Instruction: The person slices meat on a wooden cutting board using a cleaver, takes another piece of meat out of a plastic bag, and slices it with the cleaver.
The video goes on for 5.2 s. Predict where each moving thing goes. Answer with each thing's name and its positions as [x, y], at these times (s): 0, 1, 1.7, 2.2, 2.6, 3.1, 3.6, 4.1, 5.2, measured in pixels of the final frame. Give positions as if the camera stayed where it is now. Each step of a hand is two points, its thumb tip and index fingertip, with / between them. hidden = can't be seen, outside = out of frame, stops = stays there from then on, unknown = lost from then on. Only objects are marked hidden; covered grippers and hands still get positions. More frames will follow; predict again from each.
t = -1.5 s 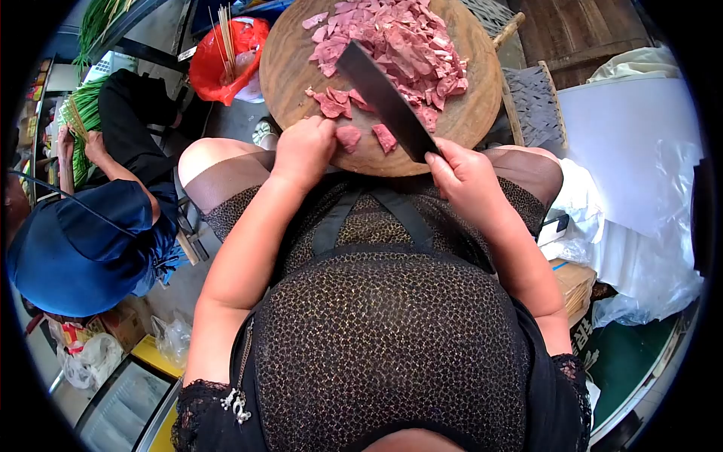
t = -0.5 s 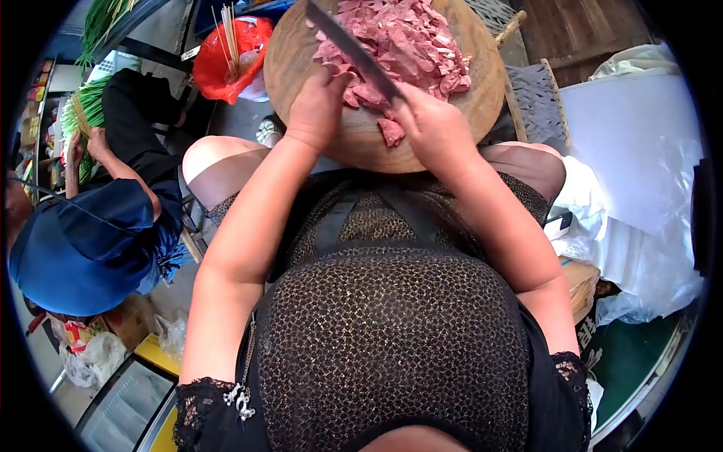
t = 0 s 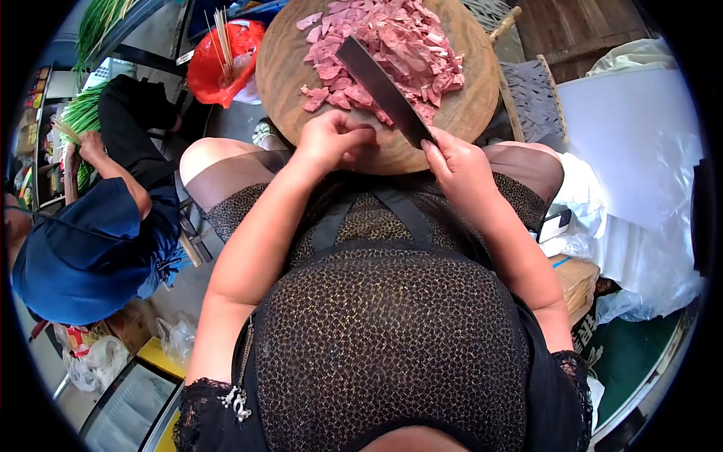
dark steel cleaver: [385, 90] [337, 132] [356, 127] [339, 144] [345, 67] [394, 83] [357, 143] [330, 115] hidden
small pink meat chunk: [359, 138] [344, 136] [338, 139] [337, 135] hidden hidden hidden hidden hidden
left hand: [368, 133]/[356, 133] [348, 148]/[353, 135] [335, 151]/[330, 143] [325, 154]/[333, 141] [340, 100]/[339, 89] [338, 100]/[338, 92] [335, 169]/[345, 158] [340, 148]/[348, 139] [339, 164]/[349, 149]
right hand: [426, 145]/[420, 130] [386, 162]/[390, 158] [410, 168]/[406, 154] [392, 173]/[397, 168] [388, 117]/[383, 104] [433, 144]/[428, 129] [413, 181]/[410, 168] [381, 150]/[379, 136] [415, 176]/[407, 158]

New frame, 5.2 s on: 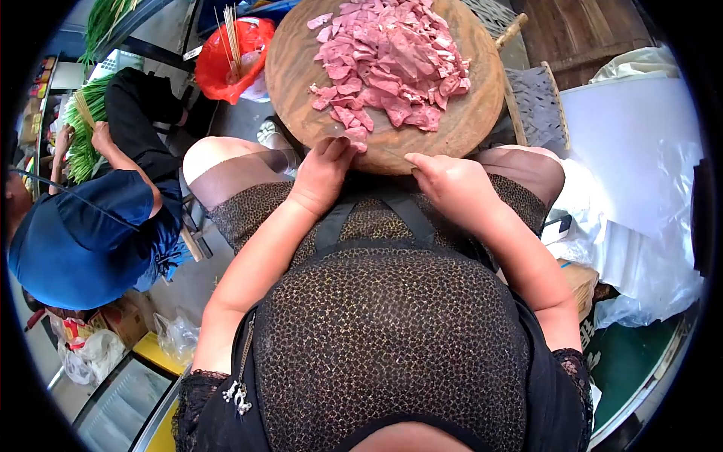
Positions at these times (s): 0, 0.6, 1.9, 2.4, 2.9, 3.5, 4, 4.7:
dark steel cleaver: hidden [364, 82] [367, 148] [369, 70] [423, 82] [406, 103] [395, 109] [397, 106]
left hand: [346, 162]/[356, 148] [354, 115]/[359, 107] [358, 169]/[371, 149] [360, 111]/[358, 103] [384, 120]/[376, 112] [352, 130]/[350, 119] [348, 145]/[339, 143] [346, 150]/[343, 144]
right hand: [421, 176]/[414, 158] [409, 135]/[403, 115] [428, 174]/[423, 161] [410, 124]/[407, 113] [456, 144]/[452, 130] [446, 159]/[441, 146] [438, 162]/[432, 148] [441, 164]/[435, 149]

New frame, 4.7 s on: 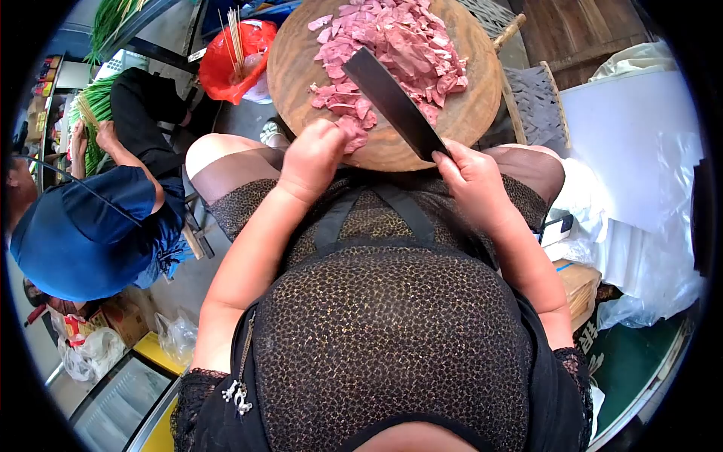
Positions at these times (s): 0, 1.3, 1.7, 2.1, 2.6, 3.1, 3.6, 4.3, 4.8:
dark steel cleaver: [393, 102] [371, 135] [353, 144] [350, 104] [390, 89] [383, 116] [395, 106] [372, 131] [346, 132]
left hand: [344, 146]/[341, 140] [330, 160]/[346, 148] [341, 164]/[353, 146] [339, 146]/[353, 130] [341, 109]/[339, 99] [329, 102]/[318, 95] [327, 107]/[315, 103] [327, 138]/[332, 130] [331, 139]/[348, 127]
right hand: [437, 157]/[431, 143] [424, 171]/[423, 160] [411, 169]/[414, 165] [398, 125]/[401, 123] [433, 133]/[431, 124] [426, 149]/[429, 147] [436, 147]/[434, 143] [423, 151]/[421, 141] [406, 146]/[411, 147]

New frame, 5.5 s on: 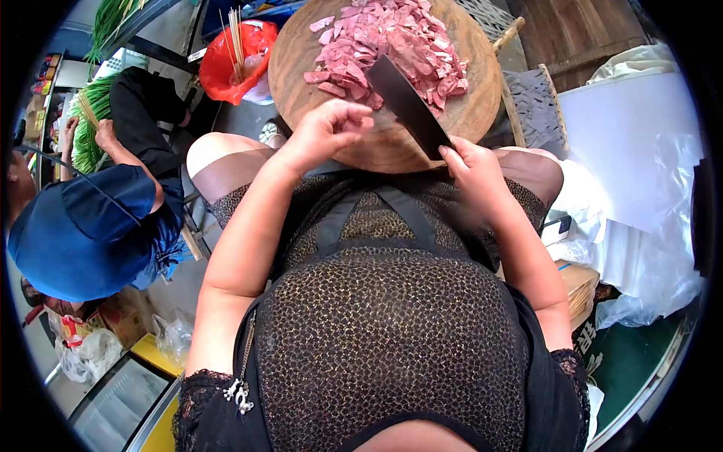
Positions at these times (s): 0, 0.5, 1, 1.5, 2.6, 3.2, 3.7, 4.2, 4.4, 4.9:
dark steel cleaver: [409, 106] [370, 127] [343, 127] [453, 66] [425, 99] [376, 147] [411, 70] [442, 82] [426, 88] [390, 135]
flat pink meat piece: [419, 116] [419, 116] [419, 116] [414, 116] [366, 139] [368, 135] hidden hidden hidden hidden
flat pink meat piece: hidden hidden hidden hidden hidden [425, 118] [425, 118] [417, 132] [392, 119] [378, 144]
left hand: [358, 139]/[368, 112] [347, 148]/[350, 134] [343, 144]/[353, 132] [413, 125]/[400, 115] [329, 147]/[339, 135] [359, 161]/[374, 143] [394, 129]/[400, 121] [413, 137]/[406, 135] [394, 119]/[377, 115] [366, 163]/[373, 154]
right hand: [443, 151]/[440, 142] [419, 162]/[416, 147] [391, 149]/[394, 147] [464, 124]/[460, 112] [459, 157]/[455, 145] [434, 176]/[429, 165] [447, 129]/[443, 109] [472, 145]/[467, 134] [463, 149]/[458, 138] [441, 172]/[437, 159]

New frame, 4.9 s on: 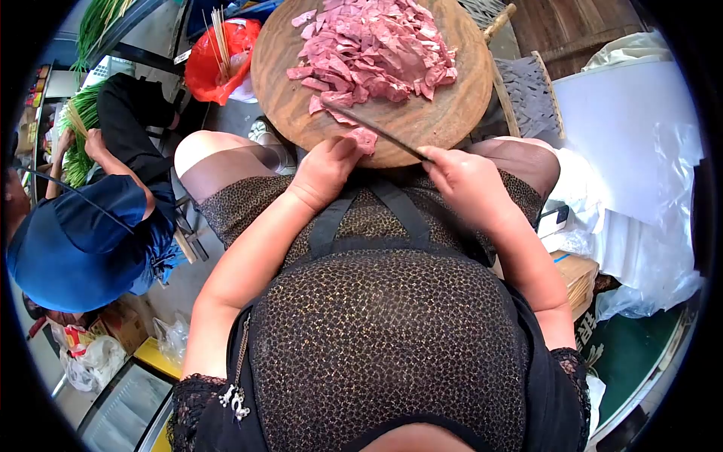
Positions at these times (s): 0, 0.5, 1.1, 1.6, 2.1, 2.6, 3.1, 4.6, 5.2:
dark steel cleaver: [374, 130] [349, 128] [422, 86] [427, 90] [378, 146] [398, 116] [354, 143] [429, 73] [429, 73]
left hand: [353, 159]/[359, 150] [353, 162]/[363, 151] [360, 130]/[362, 121] [382, 103]/[372, 94] [289, 94]/[288, 80] [318, 128]/[311, 113] [334, 146]/[341, 132] [303, 79]/[308, 59] [320, 88]/[313, 69]
right hand: [429, 166]/[425, 153] [404, 153]/[402, 148] [458, 135]/[458, 125] [461, 133]/[462, 130] [432, 178]/[431, 168] [444, 158]/[442, 150] [410, 177]/[414, 173] [453, 122]/[452, 117] [453, 119]/[454, 118]

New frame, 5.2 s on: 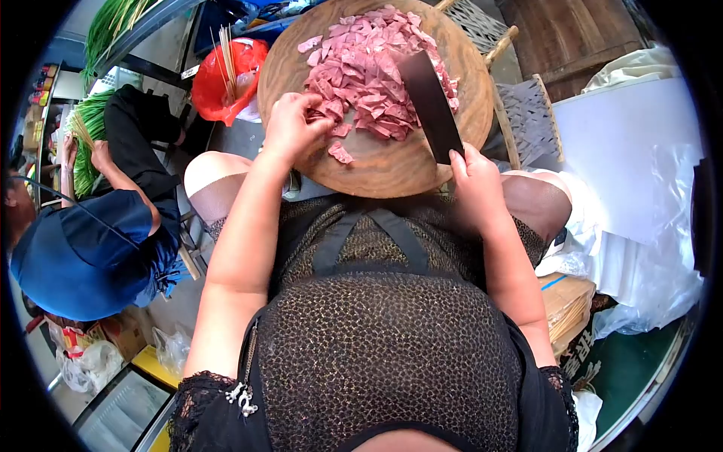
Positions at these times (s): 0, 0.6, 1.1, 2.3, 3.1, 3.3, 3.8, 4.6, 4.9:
dark steel cleaver: [432, 106] [432, 107] hidden [431, 106] [433, 106] [432, 108] [432, 108] [334, 154] [344, 93]
pile of pink meat slices: [378, 75] [378, 75] [378, 75] [378, 75] [378, 75] [378, 75] [378, 75] [378, 75] [383, 58]
left hand: [326, 118]/[318, 98] [331, 73]/[336, 72] [364, 126]/[363, 108] [352, 81]/[352, 64] [333, 106]/[337, 102] [355, 115]/[358, 88] [374, 103]/[374, 102] [268, 97]/[270, 87] [287, 95]/[287, 83]

